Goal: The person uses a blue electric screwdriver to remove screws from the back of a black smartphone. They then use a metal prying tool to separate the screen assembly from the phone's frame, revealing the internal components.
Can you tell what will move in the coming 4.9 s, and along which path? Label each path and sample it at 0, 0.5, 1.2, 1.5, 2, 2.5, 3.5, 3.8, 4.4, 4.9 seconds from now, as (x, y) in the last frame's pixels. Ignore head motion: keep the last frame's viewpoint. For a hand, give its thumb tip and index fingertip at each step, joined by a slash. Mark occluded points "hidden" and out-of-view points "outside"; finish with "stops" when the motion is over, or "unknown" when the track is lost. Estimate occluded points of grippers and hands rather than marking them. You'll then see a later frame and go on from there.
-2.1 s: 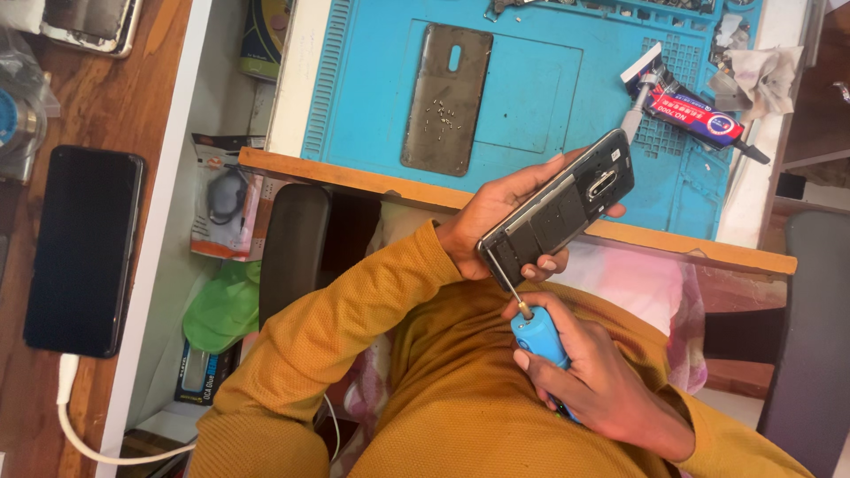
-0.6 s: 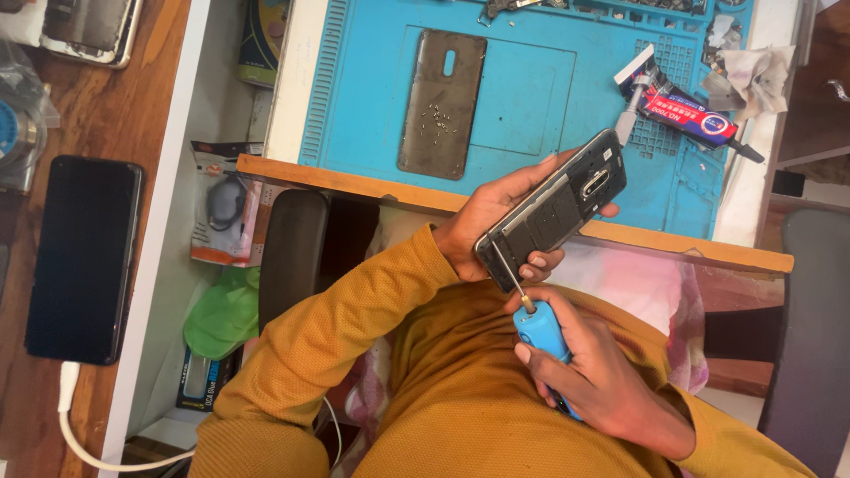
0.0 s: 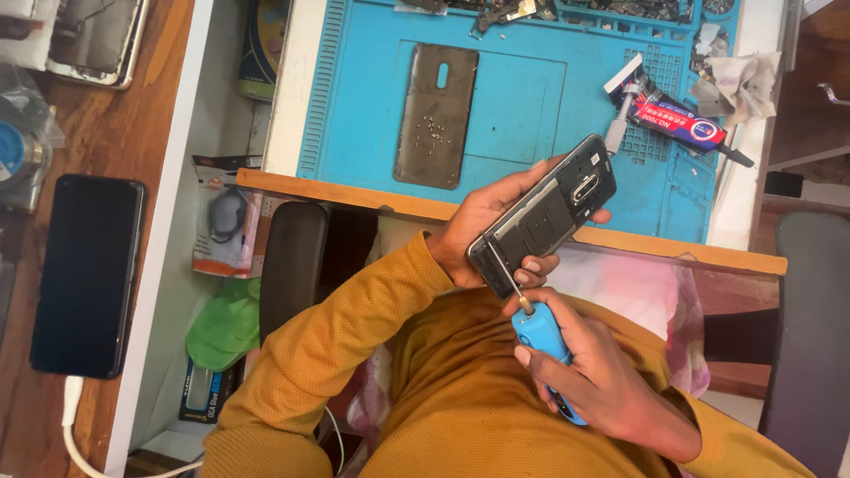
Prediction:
black smartphone with back cover removed: (542, 216) (536, 218) (541, 220) (540, 220) (542, 221) (541, 218) (507, 122) (508, 129) (485, 114) (495, 112)
blue electric screwdriver: (549, 356) (546, 353) (553, 356) (554, 356) (556, 354) (565, 349) (580, 208) (549, 211) (554, 218) (553, 228)
left hand: (534, 162)/(598, 172) (529, 163)/(592, 176) (532, 162)/(600, 183) (530, 161)/(598, 179) (533, 161)/(600, 176) (532, 158)/(601, 174) (489, 57)/(548, 79) (501, 69)/(561, 95) (465, 56)/(542, 89) (475, 62)/(531, 61)
right hand: (517, 352)/(503, 310) (517, 352)/(504, 310) (523, 350)/(508, 307) (523, 350)/(510, 307) (525, 348)/(511, 309) (530, 338)/(515, 306) (538, 204)/(525, 166) (516, 226)/(501, 176) (526, 221)/(505, 190) (526, 227)/(497, 221)

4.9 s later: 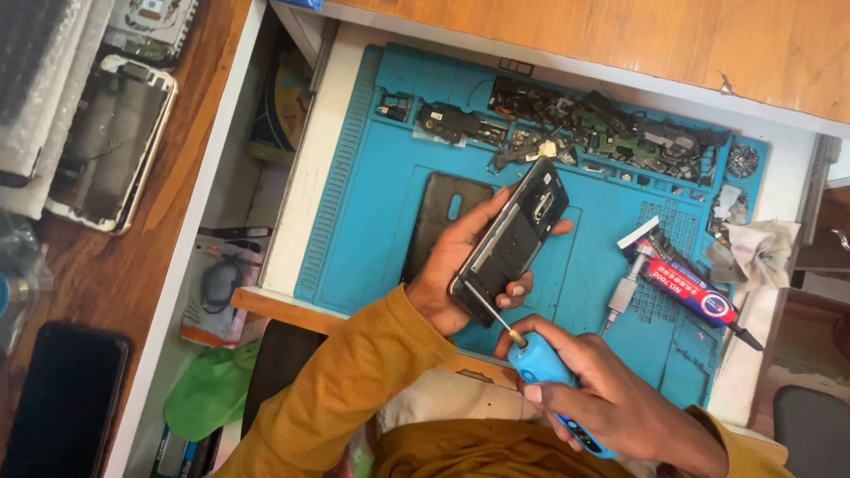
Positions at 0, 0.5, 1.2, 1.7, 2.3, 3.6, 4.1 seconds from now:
left hand: (494, 190)/(553, 193) (489, 190)/(563, 222) (487, 200)/(538, 193) (485, 200)/(535, 192) (484, 201)/(540, 208) (495, 202)/(554, 198) (497, 206)/(555, 196)
right hand: (528, 388)/(500, 358) (524, 379)/(501, 345) (525, 372)/(501, 334) (525, 371)/(504, 337) (525, 371)/(504, 340) stops

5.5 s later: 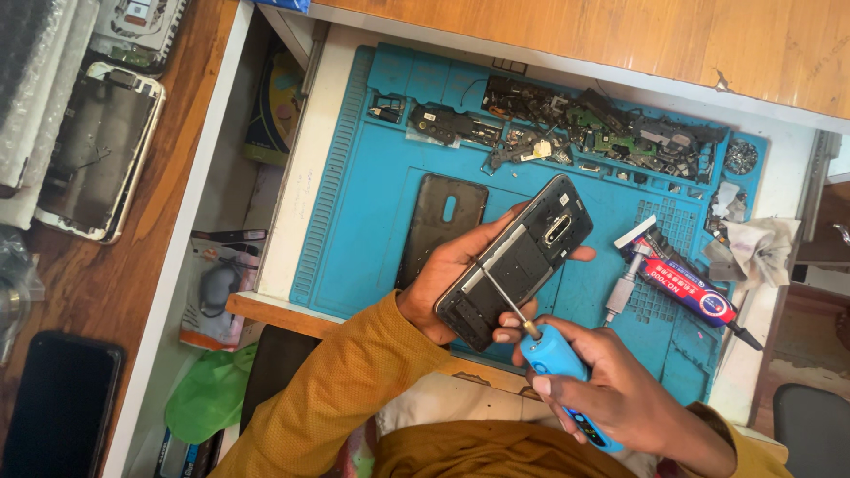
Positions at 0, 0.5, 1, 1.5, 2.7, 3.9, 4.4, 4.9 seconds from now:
black smartphone with back cover removed: (514, 262) (512, 262) (512, 261) (512, 262) (511, 261) (526, 258) (524, 260) (547, 273)
blue electric screwdriver: (567, 384) (562, 386) (567, 382) (574, 373) (589, 357) (650, 310) (632, 324) (617, 344)
left hand: (501, 214)/(565, 210) (499, 213)/(565, 209) (499, 212)/(568, 210) (501, 213)/(573, 223) (499, 211)/(574, 224) (519, 253)/(507, 175) (529, 248)/(502, 181) (574, 257)/(581, 219)
right hand: (536, 381)/(516, 353) (533, 396)/(495, 351) (540, 384)/(521, 354) (542, 366)/(527, 340) (561, 348)/(547, 333) (650, 264)/(624, 234) (639, 274)/(603, 257) (616, 295)/(579, 280)

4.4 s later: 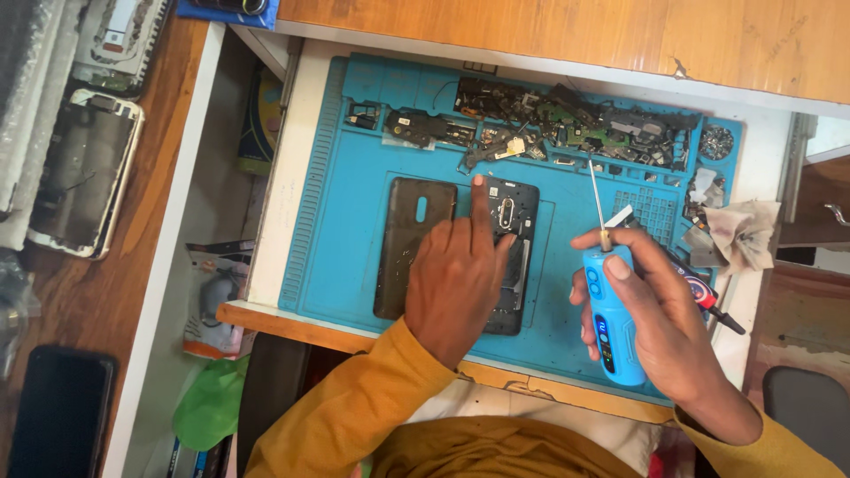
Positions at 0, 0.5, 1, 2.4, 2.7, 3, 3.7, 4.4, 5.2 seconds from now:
black smartphone with back cover removed: (503, 256) (520, 267) stops
blue electric screwdriver: (612, 313) (597, 334) (596, 345) (578, 348) (596, 343) (609, 337) (764, 408) (694, 397) (656, 361)
left hand: (509, 244)/(477, 180) (541, 250)/(549, 213) (556, 230)/(585, 247) (438, 209)/(463, 211) (580, 306)/(597, 264) outside (761, 240)/(780, 196) (705, 228)/(746, 247) (668, 214)/(661, 189)
right hand: (615, 264)/(582, 249) (593, 285)/(559, 273) (573, 329)/(578, 292) (548, 346)/(541, 311) (582, 313)/(564, 277) (623, 274)/(570, 273) (750, 294)/(794, 357) (713, 315)/(673, 381) (695, 309)/(620, 322)

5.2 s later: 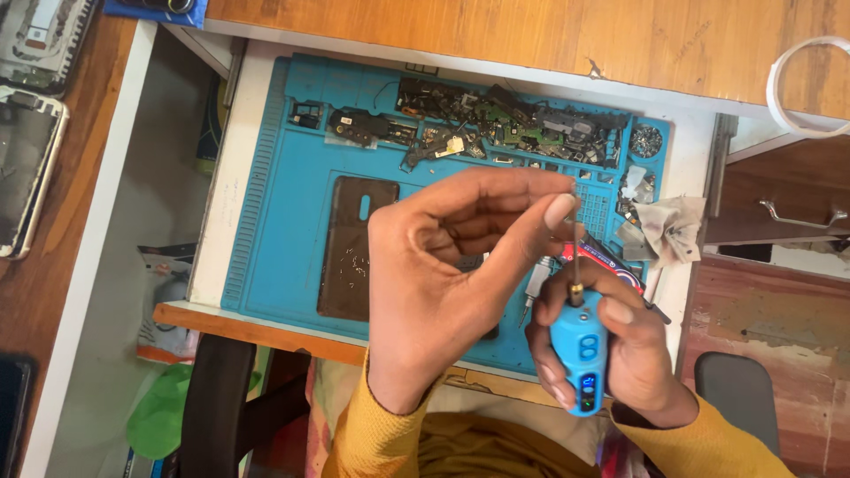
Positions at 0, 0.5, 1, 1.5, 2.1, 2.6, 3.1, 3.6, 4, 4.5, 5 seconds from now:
blue electric screwdriver: (582, 351) (578, 354) (593, 357) (578, 359) (580, 275) (472, 298) (466, 302) (466, 288) (465, 278) (452, 256) (636, 160)
left hand: (559, 205)/(559, 181) (551, 207)/(563, 193) (550, 197)/(562, 182) (447, 226)/(478, 235) (587, 280)/(537, 183) (510, 286)/(492, 216) (507, 288)/(491, 224) (509, 279)/(493, 213) (508, 271)/(495, 201) (419, 239)/(434, 173) (449, 260)/(461, 217)
right hand: (614, 299)/(552, 314) (608, 301)/(547, 320) (628, 283)/(564, 320) (598, 293)/(544, 332) (693, 258)/(594, 183) (619, 214)/(723, 98) (639, 140)/(747, 21) (558, 206)/(592, 114) (542, 258)/(560, 173) (457, 293)/(482, 189) (621, 179)/(658, 104)

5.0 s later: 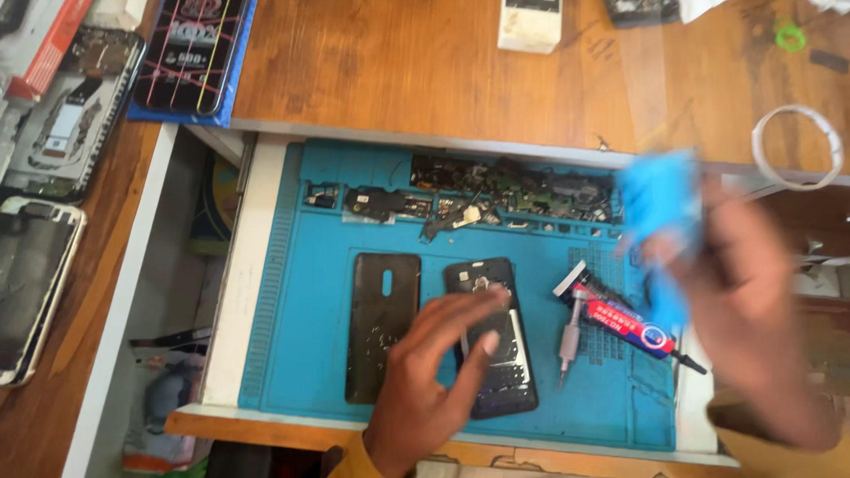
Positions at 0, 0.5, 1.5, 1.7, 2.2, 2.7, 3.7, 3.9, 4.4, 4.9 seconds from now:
black smartphone with back cover removed: (490, 337) (490, 337) (490, 337) (491, 342) (524, 355) (503, 354) (465, 331) (455, 333) (424, 364) (409, 349)
blue electric screwdriver: (663, 232) (697, 66) (677, 106) stops
small thin grey prying piece: (662, 300) (662, 300) (662, 300) (662, 300) (662, 300) (662, 300) (664, 302) (665, 305) (651, 261) (558, 345)
left hand: (493, 343)/(500, 297) (450, 305)/(446, 274) (433, 306)/(442, 294) (436, 308)/(445, 300) (452, 316)/(483, 309) (505, 391)/(490, 283) (453, 345)/(469, 272) (440, 324)/(492, 317) (397, 308)/(489, 330) (413, 366)/(463, 329)
right hand: (649, 249)/(664, 180) (695, 107)/(718, 62) (506, 352)/(507, 248) (500, 375)/(506, 263) (575, 343)/(552, 312) (659, 298)/(656, 260) (672, 310)/(670, 279) (675, 313)/(672, 287) (658, 266)/(666, 241) (579, 346)/(572, 327)

